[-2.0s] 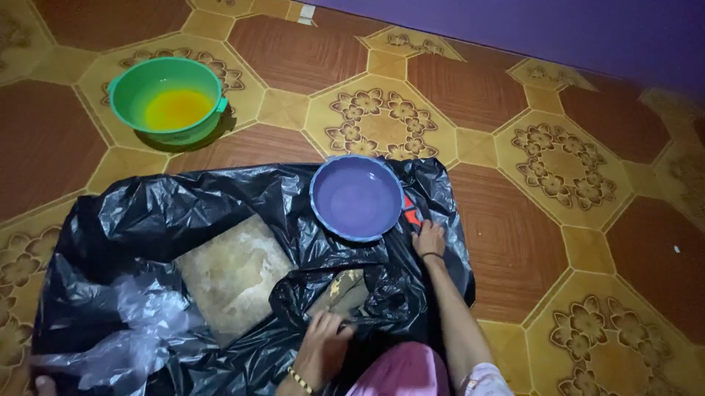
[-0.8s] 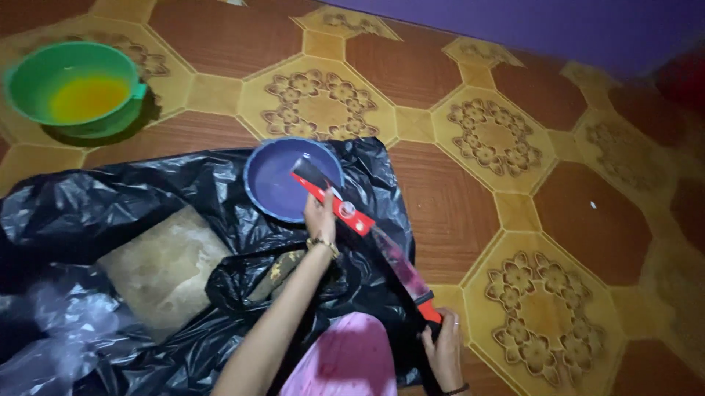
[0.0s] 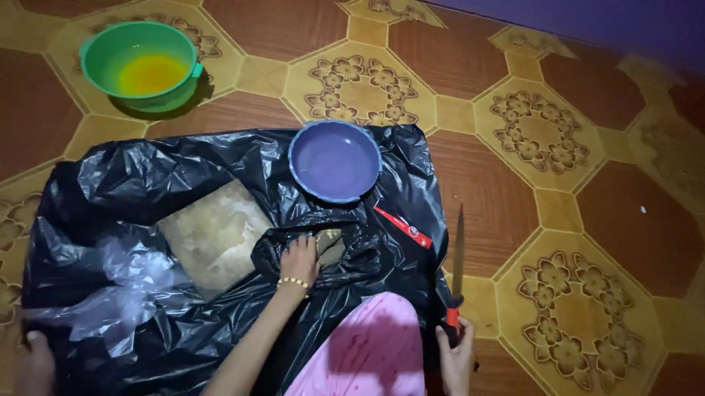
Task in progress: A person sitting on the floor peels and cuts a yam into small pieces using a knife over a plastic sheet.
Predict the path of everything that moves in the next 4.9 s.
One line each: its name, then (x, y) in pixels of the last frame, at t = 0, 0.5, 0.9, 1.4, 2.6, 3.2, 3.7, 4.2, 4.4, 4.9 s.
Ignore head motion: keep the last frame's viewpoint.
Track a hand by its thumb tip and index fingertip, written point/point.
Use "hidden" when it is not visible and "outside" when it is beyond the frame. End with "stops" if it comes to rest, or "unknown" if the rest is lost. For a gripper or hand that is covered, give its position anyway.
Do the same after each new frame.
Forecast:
knife with red and black handle: (457, 280) (413, 272) (384, 247) (344, 227) (312, 278) (310, 264) (314, 270) (315, 264) (316, 259) (321, 272)
brown yam: (322, 243) (323, 248) (314, 271) (222, 269) (271, 273) (279, 274) (280, 274) (285, 267) stops
left hand: (315, 262)/(310, 240) (304, 269)/(306, 250) (295, 280)/(301, 256) (223, 285)/(209, 264) (280, 280)/(261, 267) (279, 288)/(269, 265) (278, 286)/(271, 266) (276, 278)/(273, 258) (281, 279)/(281, 252) (288, 278)/(282, 261)
right hand: (439, 332)/(452, 320) (398, 325)/(410, 309) (368, 291)/(381, 278) (339, 285)/(342, 273) (318, 320)/(320, 313) (320, 321)/(322, 310) (321, 317)/(329, 303) (320, 314)/(323, 302) (320, 309)/(328, 296) (328, 324)/(333, 301)

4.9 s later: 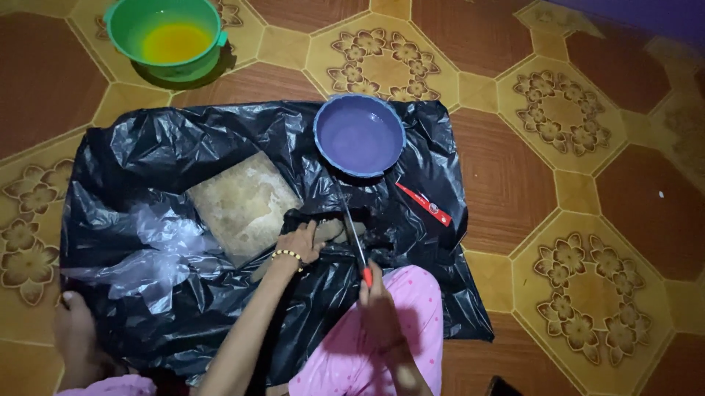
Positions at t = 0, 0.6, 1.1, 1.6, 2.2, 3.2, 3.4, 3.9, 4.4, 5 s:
left hand: (319, 244)/(312, 228) (325, 246)/(319, 226) (323, 248)/(323, 226) (323, 250)/(322, 228) (323, 249)/(320, 227) (318, 250)/(317, 222) (319, 248)/(324, 226) (327, 243)/(323, 240) (323, 244)/(319, 242) (319, 240)/(316, 237)
right hand: (363, 285)/(367, 265) (353, 264)/(362, 259) (354, 262)/(364, 260) (351, 261)/(360, 256) (359, 251)/(359, 259) (365, 262)/(371, 262) (359, 267)/(366, 265) (352, 270)/(361, 260) (353, 263)/(361, 257) (349, 253)/(354, 247)

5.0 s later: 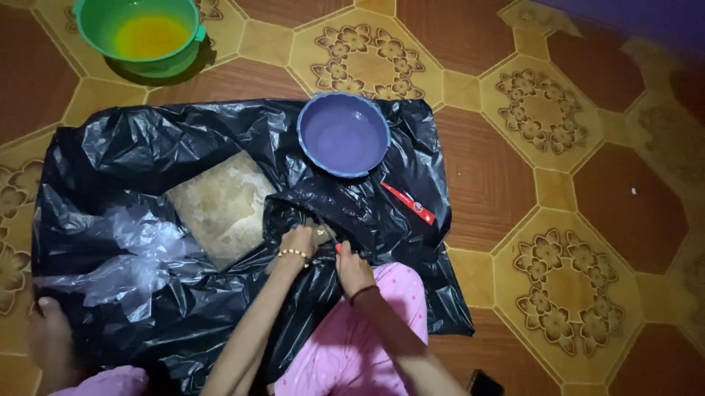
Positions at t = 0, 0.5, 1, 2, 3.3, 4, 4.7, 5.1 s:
knife with red and black handle: (333, 239) (335, 239) (335, 238) (341, 231) (339, 231) (348, 233) (349, 228) (356, 228)
brown yam: (317, 235) (320, 236) (317, 235) (319, 232) (322, 228) (326, 234) (326, 222) (315, 219)
left hand: (309, 243)/(306, 240) (311, 241)/(309, 243) (311, 241)/(308, 242) (316, 242)/(310, 238) (324, 237)/(316, 239) (341, 239)/(332, 228) (329, 210)/(324, 209) (305, 205)/(299, 205)
right hand: (339, 256)/(345, 250) (340, 252)/(346, 246) (341, 256)/(348, 248) (352, 247)/(354, 240) (341, 250)/(350, 242) (350, 254)/(354, 252) (354, 254)/(355, 255) (357, 254)/(362, 244)

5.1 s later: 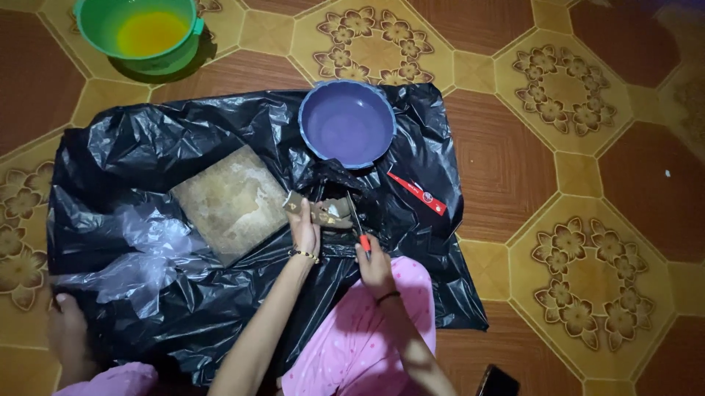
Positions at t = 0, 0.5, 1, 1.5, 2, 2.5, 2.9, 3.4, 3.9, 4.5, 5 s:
knife with red and black handle: (357, 220) (352, 220) (352, 223) (347, 218) (350, 222) (337, 226) (339, 229) (338, 228) (336, 225) (343, 224) (349, 224)
brown yam: (315, 212) (311, 212) (312, 213) (311, 212) (302, 222) (309, 233) (311, 234) (314, 228) (315, 228) (305, 232) (304, 220)
left hand: (303, 199)/(298, 198) (291, 204)/(282, 209) (293, 205)/(286, 210) (292, 204)/(285, 209) (286, 206)/(266, 210) (302, 242)/(284, 223) (302, 246)/(302, 231) (302, 239)/(303, 225) (304, 241)/(304, 228) (307, 244)/(300, 233) (298, 216)/(310, 221)
right hand: (357, 247)/(363, 237) (355, 246)/(363, 240) (354, 243)/(364, 240) (350, 242)/(361, 236) (354, 246)/(363, 241) (345, 252)/(353, 247) (346, 250)/(353, 244) (344, 245)/(351, 238) (343, 246)/(351, 238) (348, 244)/(354, 239) (355, 244)/(358, 244)

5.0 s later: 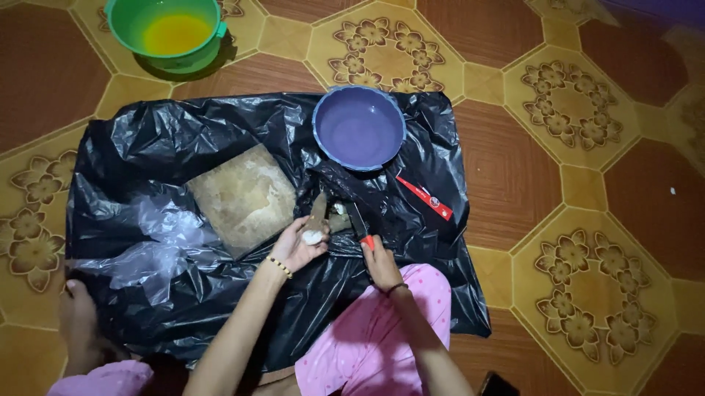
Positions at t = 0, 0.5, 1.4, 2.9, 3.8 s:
knife with red and black handle: (359, 224) (362, 219) (345, 229) (361, 241) (360, 239)
brown yam: (316, 219) (333, 213) (333, 225) (345, 235) (344, 233)
left hand: (310, 214)/(322, 220) (329, 227)/(322, 217) (327, 239)/(326, 221) (351, 246)/(343, 236) (349, 244)/(343, 227)
right hand: (365, 245)/(367, 245) (368, 244)/(368, 248) (350, 253)/(361, 243) (367, 263)/(376, 258) (363, 256)/(372, 250)

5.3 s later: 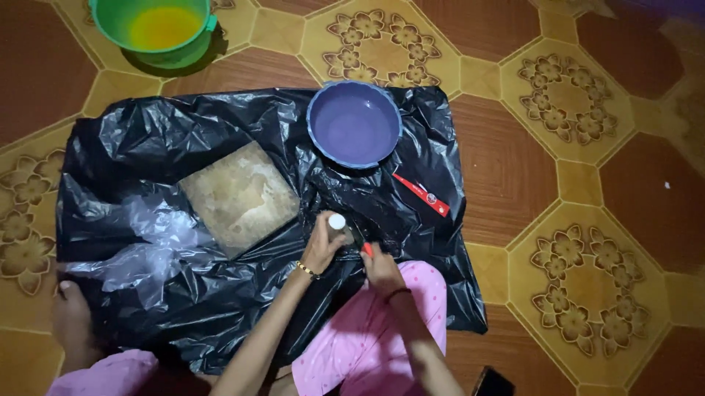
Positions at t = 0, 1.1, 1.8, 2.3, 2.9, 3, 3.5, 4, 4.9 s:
knife with red and black handle: (361, 241) (330, 227) (311, 221) (314, 221) (318, 219) (320, 222) (323, 215) (324, 221) (328, 221)
left hand: (348, 236)/(336, 218) (304, 211)/(330, 207) (315, 213)/(331, 217) (321, 219)/(335, 220) (328, 224)/(337, 218) (328, 222)/(335, 215) (328, 220)/(331, 208) (329, 220)/(330, 209) (325, 216)/(328, 204)
right hand: (362, 255)/(369, 252) (346, 253)/(343, 243) (334, 254)/(344, 227) (335, 254)/(345, 230) (339, 251)/(347, 229) (340, 252)/(346, 230) (346, 249)/(348, 220) (345, 249)/(346, 220) (340, 241)/(340, 216)

